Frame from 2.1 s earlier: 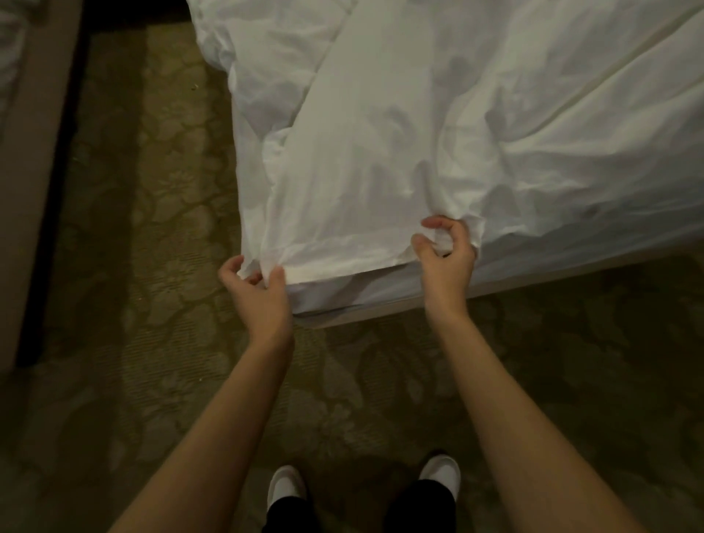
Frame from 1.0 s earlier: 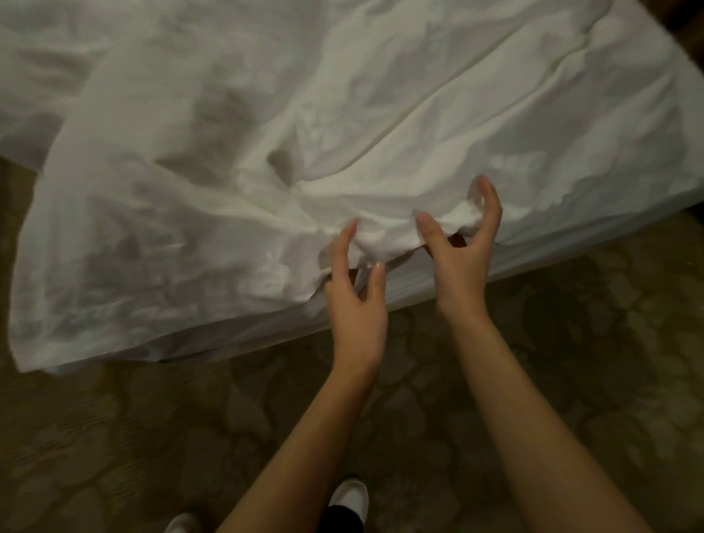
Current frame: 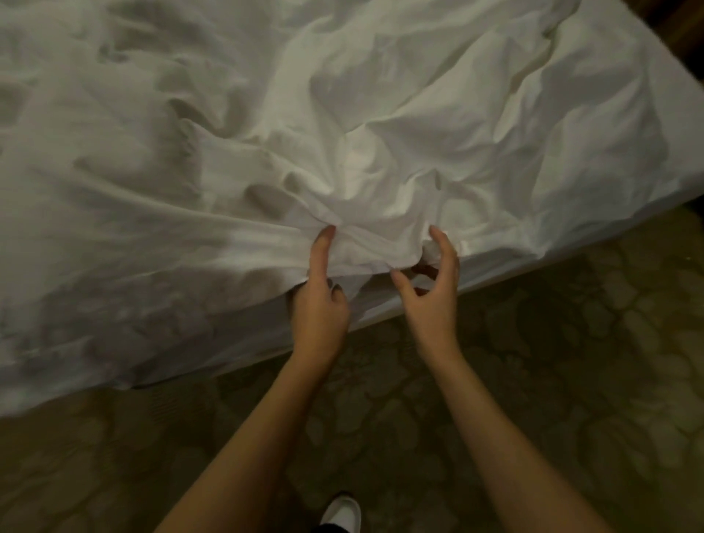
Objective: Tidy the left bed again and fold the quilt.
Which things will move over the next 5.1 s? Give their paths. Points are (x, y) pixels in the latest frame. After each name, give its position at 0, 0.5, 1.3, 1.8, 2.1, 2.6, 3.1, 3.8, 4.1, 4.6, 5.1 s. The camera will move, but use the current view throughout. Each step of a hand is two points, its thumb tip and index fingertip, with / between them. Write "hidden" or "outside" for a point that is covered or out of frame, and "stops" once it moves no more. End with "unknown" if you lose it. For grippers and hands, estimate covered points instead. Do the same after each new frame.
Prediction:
white quilt: (308, 154) (316, 161) (304, 149) (304, 151) (307, 156) (305, 158) (332, 142) (385, 131) (373, 128) (366, 130) (367, 141)
left hand: (337, 281)/(330, 221) (340, 271)/(338, 213) (317, 269)/(297, 192) (318, 284)/(327, 206) (326, 292)/(334, 222) (364, 315)/(347, 247) (497, 271)/(475, 212) (655, 191)/(616, 134) (652, 148)/(596, 115) (599, 191)/(611, 134) (618, 201)/(606, 168)
right hand: (391, 269)/(431, 224) (372, 270)/(411, 219) (366, 256)/(415, 199) (370, 251)/(420, 199) (370, 267)/(423, 215) (381, 288)/(440, 230) (540, 247)/(602, 196) (658, 156)/(686, 139) (634, 141)/(662, 118) (645, 153)/(662, 135) (652, 171)/(674, 143)

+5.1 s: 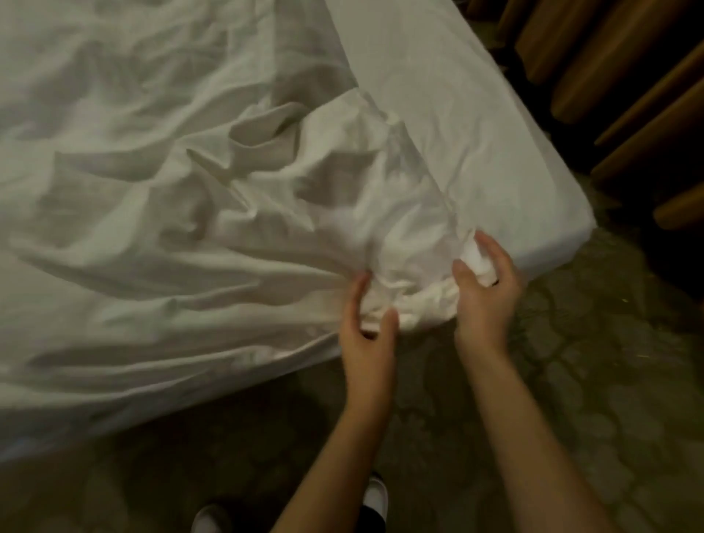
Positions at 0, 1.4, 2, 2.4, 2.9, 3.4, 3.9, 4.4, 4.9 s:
white quilt: (204, 203) (212, 179) (249, 201) (254, 215) (258, 156) (148, 95) stops
left hand: (390, 307)/(369, 271) (365, 97)/(341, 118) (435, 123)/(412, 130) (464, 129)/(420, 138) (422, 133)/(410, 140) (277, 149)/(298, 126) outside unknown
right hand: (450, 263)/(470, 233) (417, 179)/(449, 199) (450, 196)/(462, 218) (442, 157)/(459, 193) (442, 174)/(463, 189) (368, 191)/(411, 164) outside outside outside

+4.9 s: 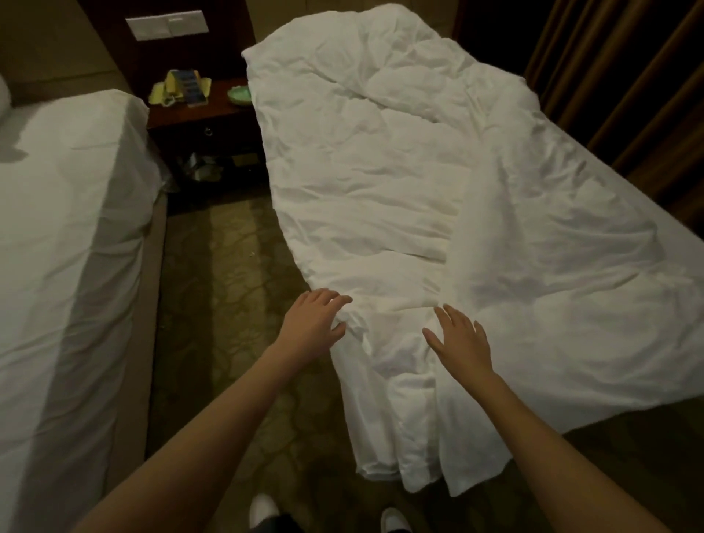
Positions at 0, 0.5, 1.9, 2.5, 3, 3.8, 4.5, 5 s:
white quilt: (451, 231) (451, 231) (470, 301) (450, 329) (424, 265) (448, 220) (456, 228) (444, 217)
left hand: (349, 317)/(351, 291) (387, 351)/(407, 339) (434, 394)/(429, 395) (378, 420)/(394, 432) (386, 315)/(394, 324) (429, 253)/(449, 250) (453, 246)/(451, 250) (438, 236)/(441, 235)
right hand: (427, 327)/(438, 306) (418, 405)/(445, 400) (421, 450)/(425, 442) (377, 454)/(403, 455) (390, 355)/(408, 355) (434, 267)/(454, 274) (453, 275)/(453, 277) (439, 261)/(439, 264)

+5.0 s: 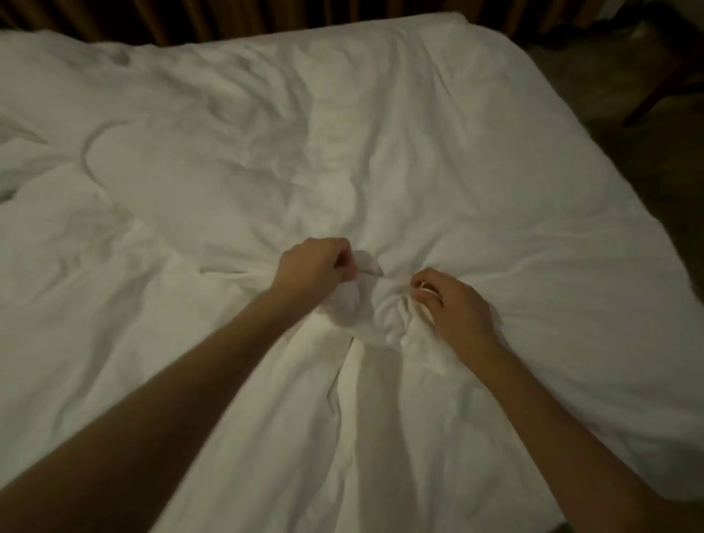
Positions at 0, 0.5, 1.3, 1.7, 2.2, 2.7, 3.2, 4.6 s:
white quilt: (330, 242) (311, 260) (286, 255) (215, 376) (267, 419) (303, 416) (330, 423) (615, 372)
left hand: (353, 268)/(350, 263) (319, 313)/(317, 277) (294, 254)/(291, 261) (209, 354)/(207, 361) (306, 523)/(315, 487) (325, 483)/(310, 456) outside (660, 462)/(655, 452)
right hand: (414, 283)/(410, 284) (359, 317)/(378, 287) (344, 285)/(345, 283) (298, 414)/(307, 396) (420, 485)/(416, 458) (477, 431)/(464, 416) outside/(464, 513) outside

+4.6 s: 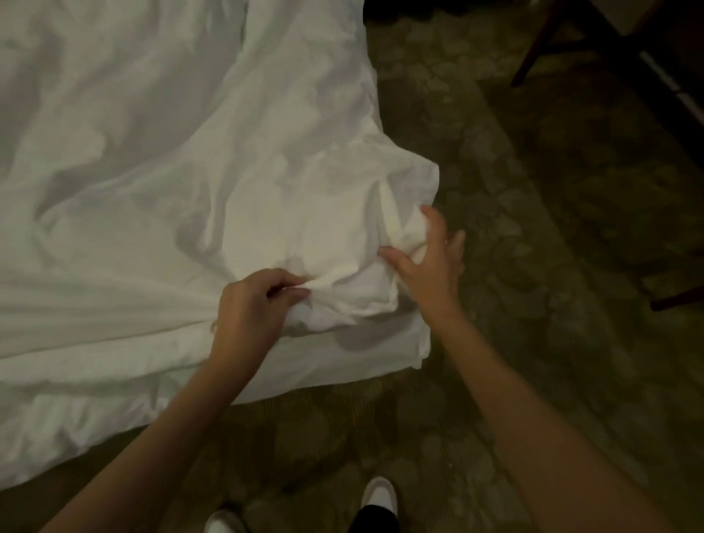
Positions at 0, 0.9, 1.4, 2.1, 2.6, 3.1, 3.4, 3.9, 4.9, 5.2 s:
white quilt: (192, 187) (208, 204) (214, 196) (201, 213) (199, 226) (198, 236) (192, 237) (189, 235) outside outside
left hand: (299, 290)/(298, 283) (332, 336)/(329, 285) (322, 319)/(342, 267) (279, 349)/(273, 326) (150, 308)/(151, 289) (140, 317)/(137, 313) (133, 352)/(133, 351) (177, 401)/(178, 396) outside outside
right hand: (377, 245)/(422, 204) (403, 265)/(442, 245) (467, 237)/(510, 200) (315, 316)/(326, 275) (203, 293)/(218, 265) (215, 313)/(222, 293) (210, 325)/(222, 330) (235, 369)/(250, 364) outside outside

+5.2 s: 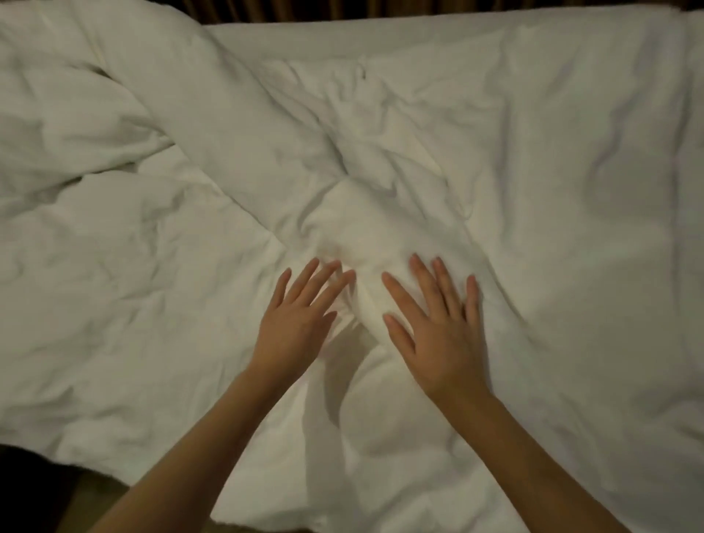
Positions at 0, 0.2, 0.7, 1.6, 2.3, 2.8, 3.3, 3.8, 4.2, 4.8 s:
white quilt: (352, 253) (352, 253) (316, 211) (381, 207) (364, 218) (318, 237) (316, 261) (316, 266) (297, 284) (259, 311)
left hand: (331, 314)/(346, 269) (304, 255)/(307, 205) (306, 212)/(311, 170) (364, 152)/(376, 140) (318, 179)/(317, 190) (252, 222)/(242, 228) (259, 315)/(268, 292) (244, 308)/(249, 313) (194, 346)/(201, 351) (99, 469)/(110, 466)
right hand: (389, 310)/(391, 268) (351, 250)/(354, 214) (338, 183)/(362, 179) (358, 200)/(386, 191) (375, 192)/(374, 198) (293, 252)/(294, 259) (278, 330)/(307, 313) (296, 335)/(300, 338) (271, 374)/(273, 372) (172, 521)/(189, 518)

